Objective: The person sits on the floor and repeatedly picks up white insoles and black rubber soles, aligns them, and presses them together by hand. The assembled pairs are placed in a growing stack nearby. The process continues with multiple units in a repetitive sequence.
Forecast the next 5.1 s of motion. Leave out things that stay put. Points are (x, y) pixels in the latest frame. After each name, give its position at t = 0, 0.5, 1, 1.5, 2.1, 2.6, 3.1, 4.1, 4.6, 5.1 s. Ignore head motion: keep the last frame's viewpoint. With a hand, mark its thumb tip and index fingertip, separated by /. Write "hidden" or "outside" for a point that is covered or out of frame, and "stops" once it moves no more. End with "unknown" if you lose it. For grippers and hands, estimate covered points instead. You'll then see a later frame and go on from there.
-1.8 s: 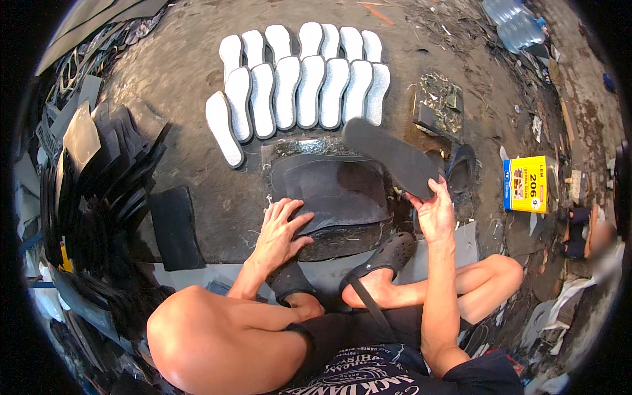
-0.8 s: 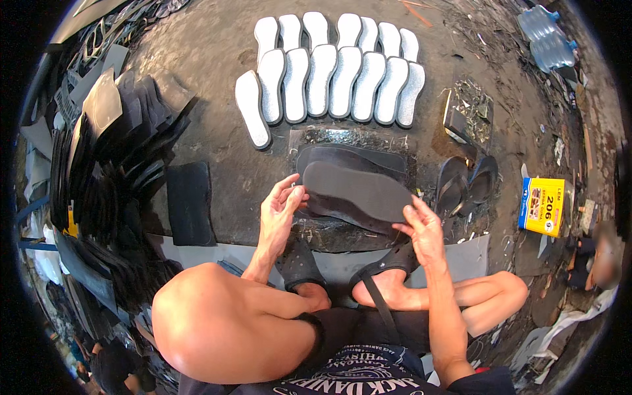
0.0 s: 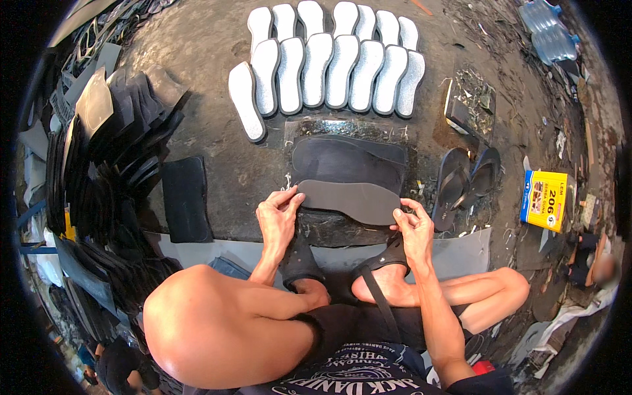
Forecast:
black sole with white face: (349, 200) (350, 199) (349, 199) (343, 201) (353, 195) (353, 195) (353, 195) (353, 195) (353, 195) (330, 212)
black sole with white face: (246, 102) (246, 102) (246, 102) (246, 102) (191, 136) (351, 170) (356, 165) (356, 166) (356, 168) (329, 170)
black rubber sheet: (349, 176) (349, 176) (349, 176) (349, 176) (349, 176) (349, 176) (349, 176) (349, 176) (349, 176) (332, 188)
left hand: (302, 196)/(295, 186) (304, 196)/(297, 186) (306, 192)/(295, 191) (299, 172)/(280, 175) (229, 160)/(226, 147) (299, 172)/(292, 160) (302, 169)/(295, 159) (301, 169)/(297, 158) (307, 165)/(301, 162) (274, 186)/(272, 170)
right hand: (396, 210)/(399, 200) (394, 208)/(398, 200) (392, 205)/(405, 217) (382, 191)/(385, 206) (252, 128)/(256, 117) (395, 187)/(400, 174) (397, 183)/(400, 173) (395, 185)/(401, 176) (395, 186)/(406, 183) (396, 175)/(393, 177)

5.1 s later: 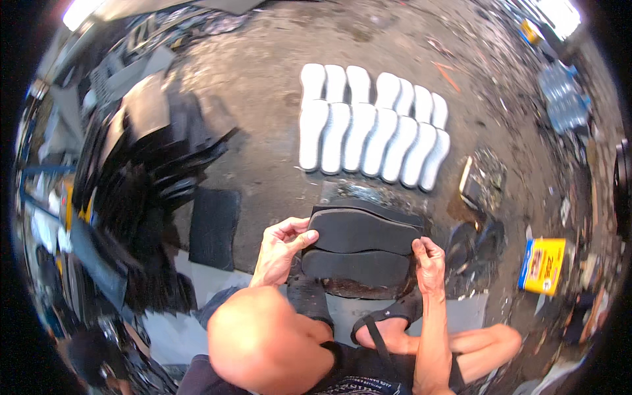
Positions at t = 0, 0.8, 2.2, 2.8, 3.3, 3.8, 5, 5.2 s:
black rubber sheet: (360, 247) (205, 213) stops
black rubber sheet: hidden (234, 316) (246, 255) (361, 254) (301, 228) (380, 218) (367, 230) (367, 230)
black rubber sheet: hidden hidden (275, 243) (382, 241) (351, 216) (286, 254) (246, 296) (246, 296)
black rubber sheet: hidden hidden (232, 301) (207, 316) (207, 316) (207, 316) hidden hidden
left hand: (315, 236)/(314, 222) (217, 320)/(209, 324) (204, 321)/(205, 315) (247, 286)/(242, 273) (330, 232)/(332, 216) (239, 263)/(241, 281) (327, 171)/(295, 148) (327, 169)/(300, 150)
right hand: (414, 243)/(411, 245) (324, 277)/(323, 272) (318, 212)/(316, 217) (414, 207)/(411, 205) (337, 237)/(332, 239) (455, 205)/(448, 207) (342, 185)/(341, 179) (333, 173)/(331, 163)

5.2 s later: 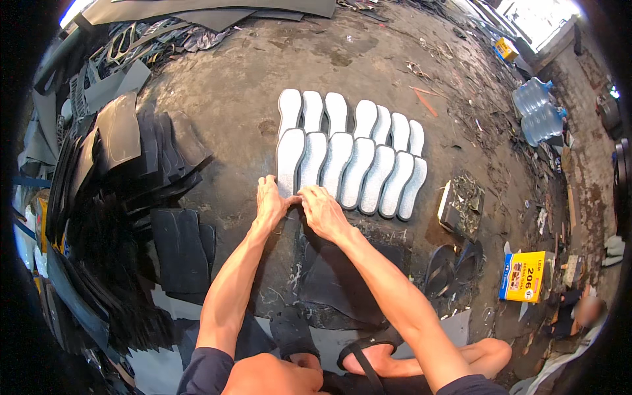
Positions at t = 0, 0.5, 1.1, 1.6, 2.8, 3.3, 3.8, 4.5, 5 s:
black sole with white face: (289, 161) (255, 139) (298, 260) (303, 250) (387, 251) (436, 241) (477, 259) (364, 277) (356, 261)
black rubber sheet: (351, 281) (351, 281) (351, 281) (351, 281) (351, 281) (367, 277) (362, 262) (349, 274) (349, 274)
left hand: (299, 199)/(272, 179) (235, 158)/(239, 160) (324, 308)/(320, 289) (343, 282)/(334, 248) (369, 295)/(365, 257) (340, 269)/(335, 237) (348, 286)/(356, 285) (324, 275)/(316, 260) (313, 265)/(306, 251)
right hand: (307, 204)/(304, 194) (303, 200)/(304, 192) (346, 289)/(336, 281) (364, 276)/(353, 281) (415, 289)/(415, 275) (451, 275)/(450, 261) (464, 279)/(462, 266) (403, 279)/(406, 269) (394, 270)/(399, 259)

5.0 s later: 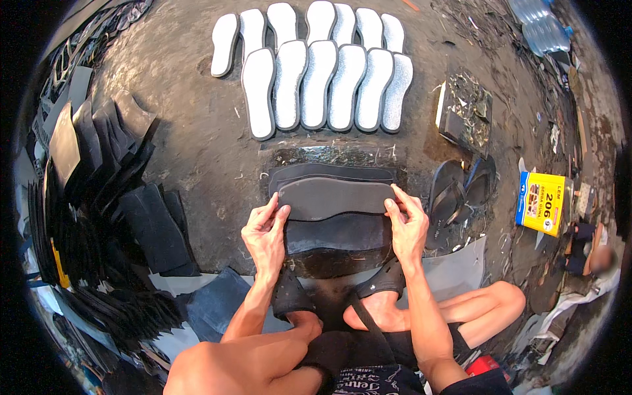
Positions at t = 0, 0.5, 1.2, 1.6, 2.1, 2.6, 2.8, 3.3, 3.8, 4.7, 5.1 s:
black sole with white face: (336, 197) (334, 197) (324, 192) (331, 189) stops
black sole with white face: (224, 44) (224, 44) (224, 44) (223, 46) (173, 27) (366, 195) (402, 186) (398, 176) (395, 156) (335, 230) (336, 229)
left hand: (287, 209)/(276, 194) (284, 207)/(275, 193) (282, 191)/(273, 197) (244, 73)/(208, 68) (165, 59)/(181, 58) (296, 227)/(294, 199) (302, 215)/(308, 189) (295, 245)/(297, 225) (287, 204)/(287, 201) (284, 230)/(277, 222) (284, 230)/(277, 222)
right hand: (388, 201)/(394, 186) (382, 200)/(389, 186) (362, 183)/(370, 194) (272, 145)/(272, 126) (271, 129)/(274, 109) (434, 210)/(433, 190) (440, 214)/(440, 195) (437, 211)/(434, 193) (437, 203)/(430, 186) (387, 228)/(391, 213) (386, 226)/(390, 211)

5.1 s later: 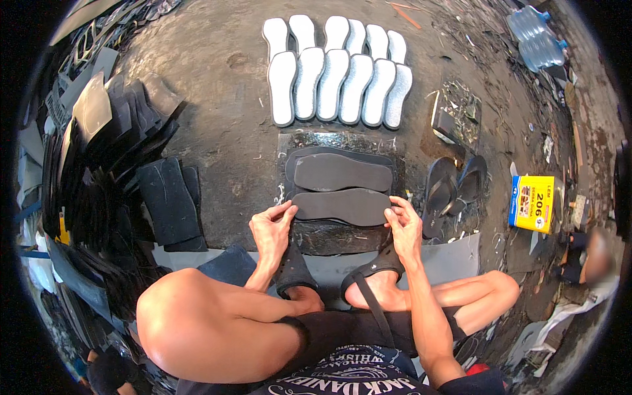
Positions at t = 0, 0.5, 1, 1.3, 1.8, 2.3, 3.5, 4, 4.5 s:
black sole with white face: (282, 88) (282, 88) (282, 88) (282, 88) (282, 88) (282, 88) (282, 88) (282, 88) (273, 77)
black rubber sheet: (342, 190) (342, 190) (342, 190) (340, 199) (219, 183) (164, 205) stops
black rubber sheet: (227, 266) (227, 266) (227, 266) (227, 266) (227, 266) (232, 282) (345, 185) (336, 186) (336, 186)
left hand: (294, 207)/(287, 201) (292, 206)/(287, 203) (298, 207)/(290, 204) (305, 218)/(296, 210) (192, 247)/(182, 238) (226, 300)/(209, 304) (306, 199)/(288, 173) (284, 150)/(263, 134) (275, 107)/(263, 104)
right hand: (386, 210)/(390, 198) (380, 210)/(387, 201) (380, 209)/(395, 200) (393, 209)/(393, 203) (321, 183)/(323, 166) (312, 276)/(307, 263) (378, 203)/(392, 193) (355, 135)/(354, 125) (312, 118)/(305, 106)

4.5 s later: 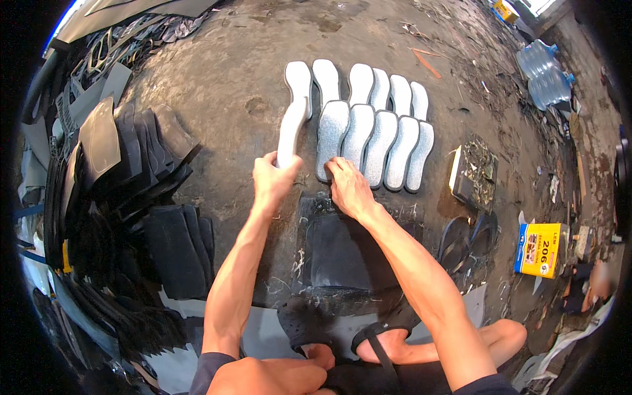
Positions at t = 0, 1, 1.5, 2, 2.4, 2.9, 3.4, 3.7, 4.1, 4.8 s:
black sole with white face: (291, 131) (426, 238) (429, 234) (372, 281) (371, 282) (372, 283) (373, 288) (352, 286) (348, 291) (348, 291)
black sole with white face: (298, 83) (298, 83) (298, 83) (298, 83) (298, 83) (298, 83) (298, 83) (298, 83) (298, 83) (222, 197)
black sole with white face: (327, 81) (327, 81) (327, 81) (327, 81) (327, 81) (327, 81) (327, 81) (327, 81) (327, 81) (240, 179)
black rubber sheet: (351, 252) (357, 251) (361, 243) (358, 249) stops
left hand: (292, 165)/(279, 158) (317, 280)/(319, 270) (317, 241)/(321, 245) (314, 263)/(309, 251) (309, 265)/(302, 258) (309, 268)/(303, 259) (311, 263)/(304, 263) (318, 264)/(309, 263) (317, 267)/(309, 268) (241, 228)/(233, 212)
right hand: (329, 177)/(323, 163) (456, 258)/(454, 243) (464, 252)/(463, 234) (409, 266)/(412, 248) (399, 266)/(405, 250) (396, 268)/(401, 252) (399, 264)/(414, 264) (378, 263)/(383, 269) (291, 141)/(296, 123) (248, 227)/(242, 198)

